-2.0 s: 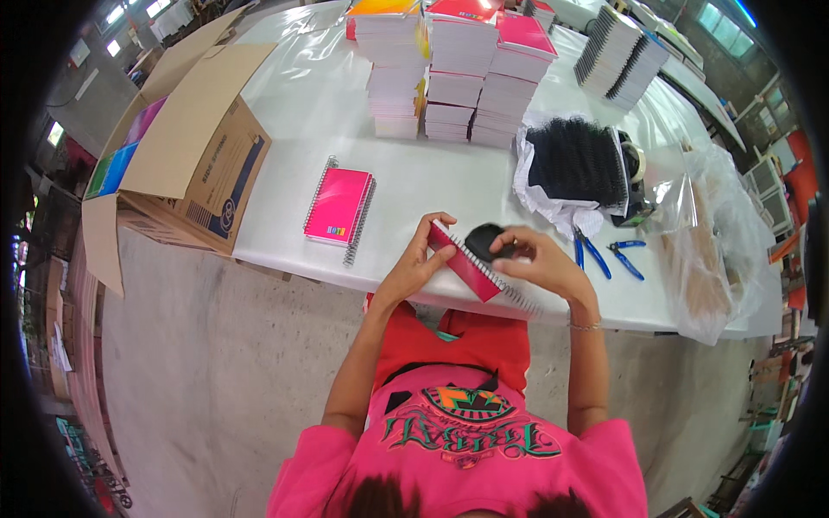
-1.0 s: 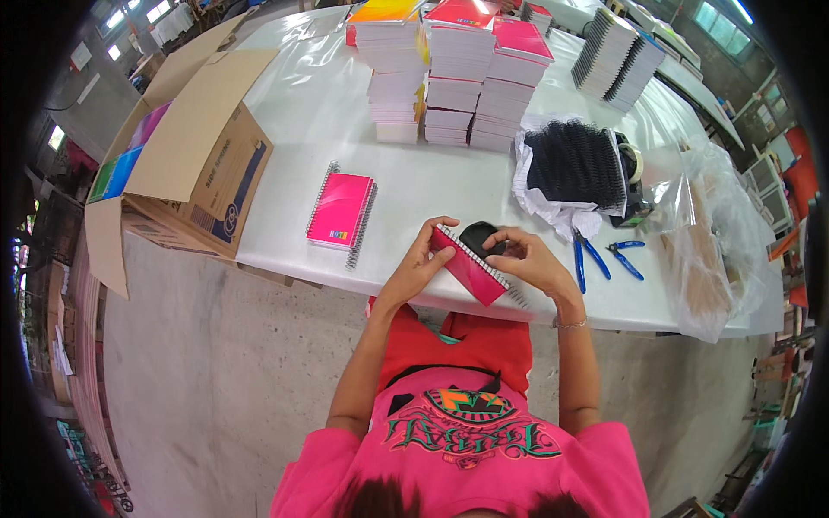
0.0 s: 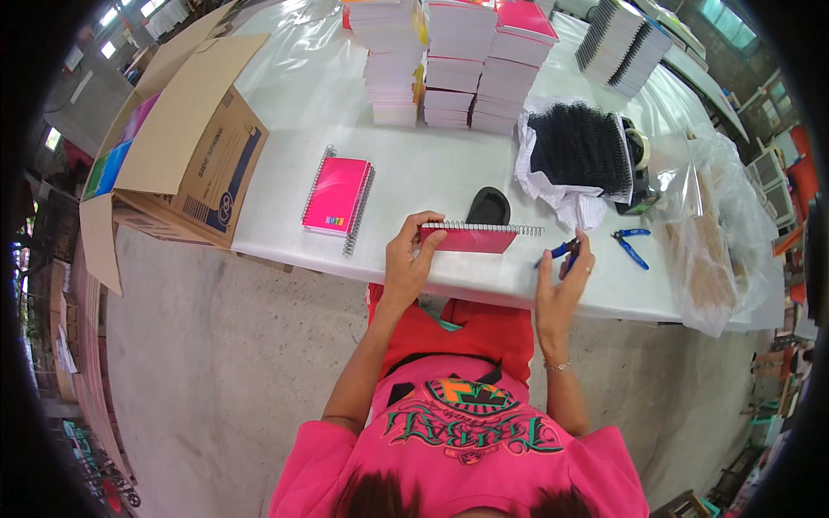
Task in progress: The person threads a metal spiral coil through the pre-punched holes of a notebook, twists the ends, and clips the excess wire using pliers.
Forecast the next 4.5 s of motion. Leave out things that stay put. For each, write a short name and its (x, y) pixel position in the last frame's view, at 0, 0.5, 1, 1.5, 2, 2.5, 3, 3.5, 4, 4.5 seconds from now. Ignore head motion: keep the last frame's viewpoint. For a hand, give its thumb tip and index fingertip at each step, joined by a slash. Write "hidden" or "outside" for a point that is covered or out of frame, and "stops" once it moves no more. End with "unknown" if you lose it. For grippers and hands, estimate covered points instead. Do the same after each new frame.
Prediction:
pink notebook: (469, 238) (472, 243) (470, 243) (470, 243) (334, 183) (343, 198) stops
pink notebook: (526, 18) (526, 18) (526, 18) (526, 18) (526, 18) (526, 18) (526, 18) (530, 18) (510, 174) (494, 238)
large blue-handled pliers: (565, 254) (463, 277) (449, 282) (467, 302) (589, 247) (592, 248) (597, 256) stops
black spiral coil: (482, 228) (482, 232) (478, 232) (477, 231) (355, 170) (362, 207) stops
left hand: (442, 234)/(436, 220) (443, 250)/(442, 233) (432, 253)/(437, 235) (433, 258)/(436, 238) (321, 145)/(339, 133) (374, 161)/(379, 151) (364, 172)/(370, 155) (359, 165)/(363, 142) (435, 183)/(423, 128) (463, 246)/(488, 221)
right hand: (547, 254)/(576, 229) (451, 296)/(473, 259) (442, 301)/(456, 265) (471, 284)/(459, 279) (581, 257)/(596, 238) (586, 251)/(599, 234) (583, 81)/(581, 68) (536, 24)/(538, 38) (543, 196)/(542, 167) (528, 249)/(521, 219)

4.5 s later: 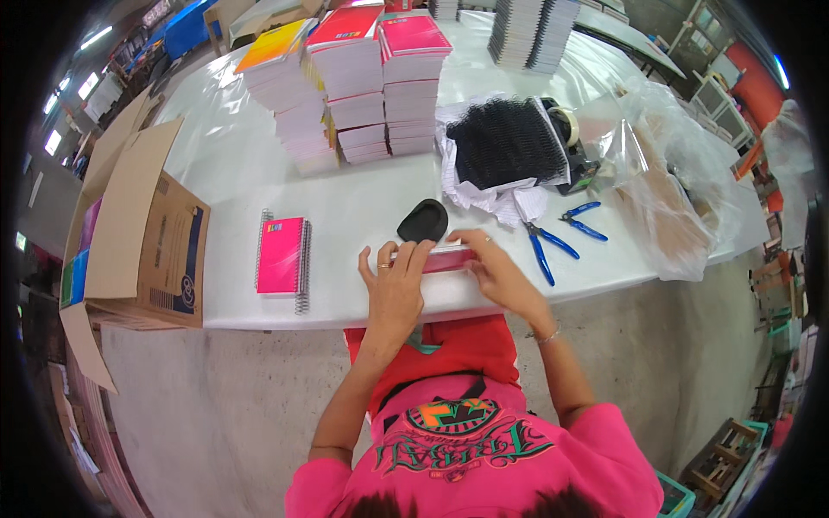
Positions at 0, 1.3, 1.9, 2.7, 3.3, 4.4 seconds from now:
pink notebook: (438, 259) (423, 280) (415, 280) (413, 272) stops
black rubber pad: (422, 221) (422, 221) (422, 221) (422, 221) (422, 221) (452, 257)
black spiral coil: hidden hidden (498, 246) (485, 263) (490, 255) (473, 284)
left hand: (411, 274)/(428, 244) (465, 278)/(420, 265) (460, 277)/(423, 267) (451, 273)/(423, 259) (419, 264)/(389, 243) (424, 272)/(388, 245)
right hand: (477, 259)/(461, 233) (539, 112)/(538, 115) (488, 249)/(477, 238) (471, 264)/(472, 261) (459, 258)/(461, 249) (478, 265)/(485, 255)

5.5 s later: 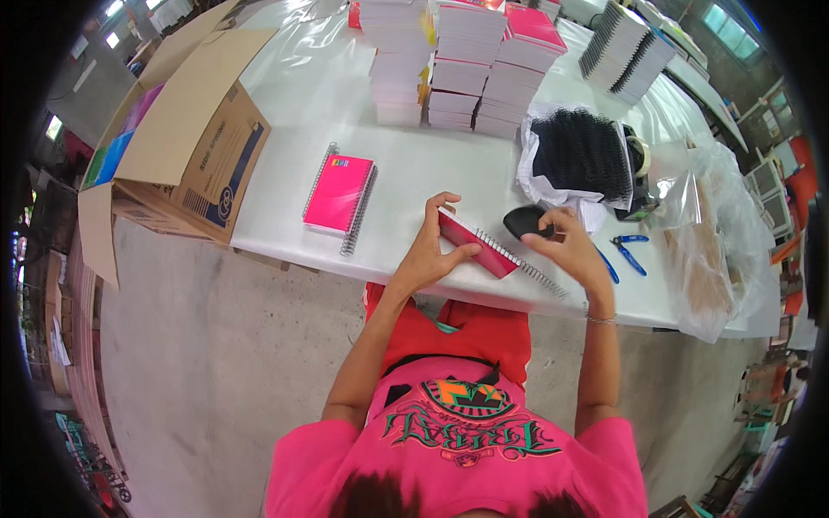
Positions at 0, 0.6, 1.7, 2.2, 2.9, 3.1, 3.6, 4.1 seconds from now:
pink notebook: (477, 246) (481, 247) (483, 235) (482, 233) (474, 238) (475, 237) (477, 236) (331, 183)
black rubber pad: (526, 223) (513, 226) (505, 208) stops
large blue-handled pliers: (601, 260) (601, 260) (601, 260) (593, 256) (474, 267) (471, 267) (485, 291) (590, 252)
black spiral coil: (521, 263) (514, 263) (500, 231) (495, 219) (485, 228) (485, 225) (481, 224) (309, 162)
left hand: (481, 250)/(455, 195) (481, 250)/(462, 199) (475, 236)/(457, 200) (464, 225)/(462, 213) (451, 241)/(461, 219) (449, 243)/(459, 218) (443, 245)/(459, 218) (299, 184)/(290, 186)
right hand: (529, 246)/(540, 238) (525, 239)/(531, 231) (517, 228)/(528, 205) (587, 259)/(603, 239) (471, 292)/(483, 247) (466, 294)/(480, 248) (501, 278)/(467, 276) (586, 254)/(597, 237)

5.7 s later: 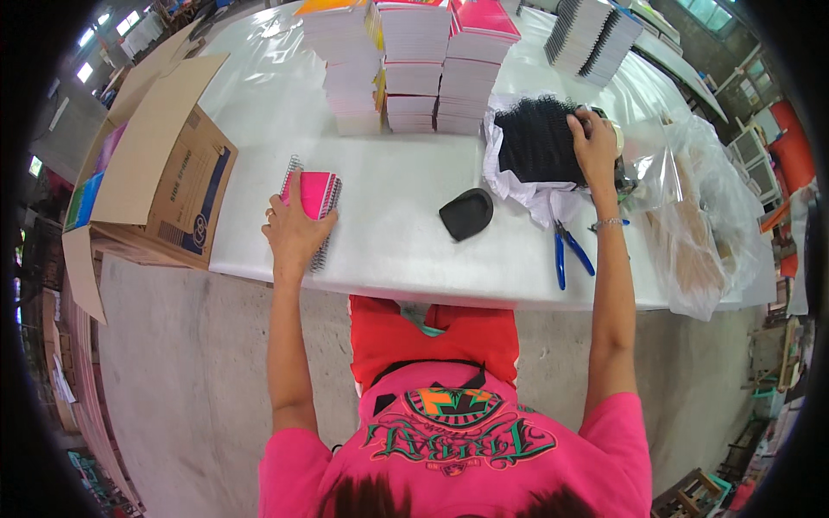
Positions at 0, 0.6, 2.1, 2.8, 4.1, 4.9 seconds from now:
pink notebook: (484, 17) (541, 19) (452, 251) (448, 250) (367, 248) (417, 230)
black spiral coil: hidden hidden (567, 116) (530, 224) (520, 222) (520, 222)
left hand: (330, 215)/(294, 171) (344, 191)/(297, 149) (499, 265)/(461, 240) (496, 260)/(463, 246) (301, 211)/(359, 229) (442, 218)/(421, 207)
right hand: (567, 117)/(577, 109) (540, 40)/(544, 37) (563, 113)/(567, 107) (520, 229)/(514, 215) (382, 339)/(363, 333) (581, 216)/(578, 208)

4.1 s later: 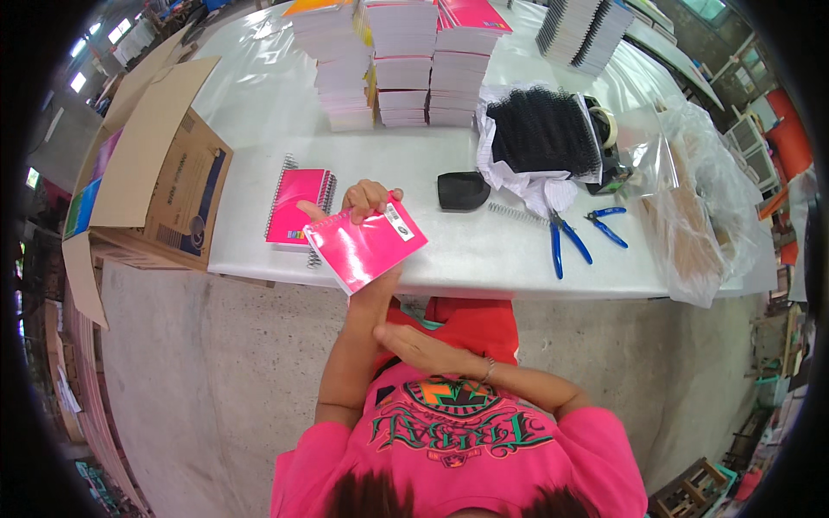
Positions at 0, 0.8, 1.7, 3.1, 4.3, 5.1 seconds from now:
pink notebook: (365, 241) (414, 222) (428, 242) (426, 239) (428, 237) (450, 168)
black spiral coil: (516, 212) (516, 212) (514, 234) (513, 232) (512, 233) (536, 181)
left hand: (299, 206)/(357, 222) (440, 210)/(419, 199) (465, 250)/(444, 232) (466, 243)/(444, 229) (464, 242)/(445, 227) (496, 180)/(471, 162)
right hand: (383, 332)/(364, 327) (579, 205)/(576, 198) (497, 239)/(491, 224) (477, 234)/(478, 224) (468, 236)/(473, 224) (511, 230)/(572, 181)

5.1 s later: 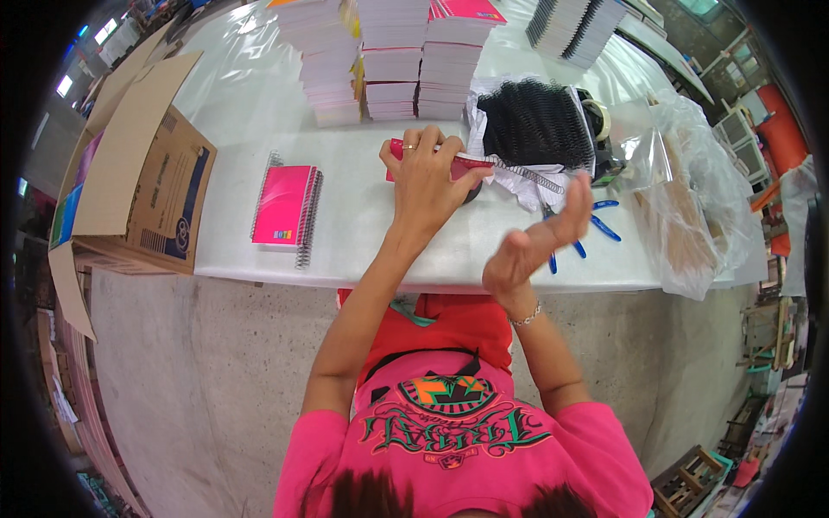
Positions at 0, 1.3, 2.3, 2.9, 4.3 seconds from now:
pink notebook: (438, 163) (433, 220) (406, 239) (409, 236) (416, 241)
black rubber pad: (464, 189) (464, 189) (466, 228) (456, 221) (448, 225)
black spiral coil: (526, 175) (505, 224) (483, 266) (475, 255) (468, 262)
left hand: (485, 175)/(459, 156) (444, 224)/(429, 196) (413, 243)/(385, 215) (418, 244)/(389, 214) (423, 248)/(399, 215)
right hand: (505, 228)/(567, 176) (462, 215)/(462, 207) (473, 232)/(483, 234) (472, 226)/(480, 239) (451, 218)/(457, 224)

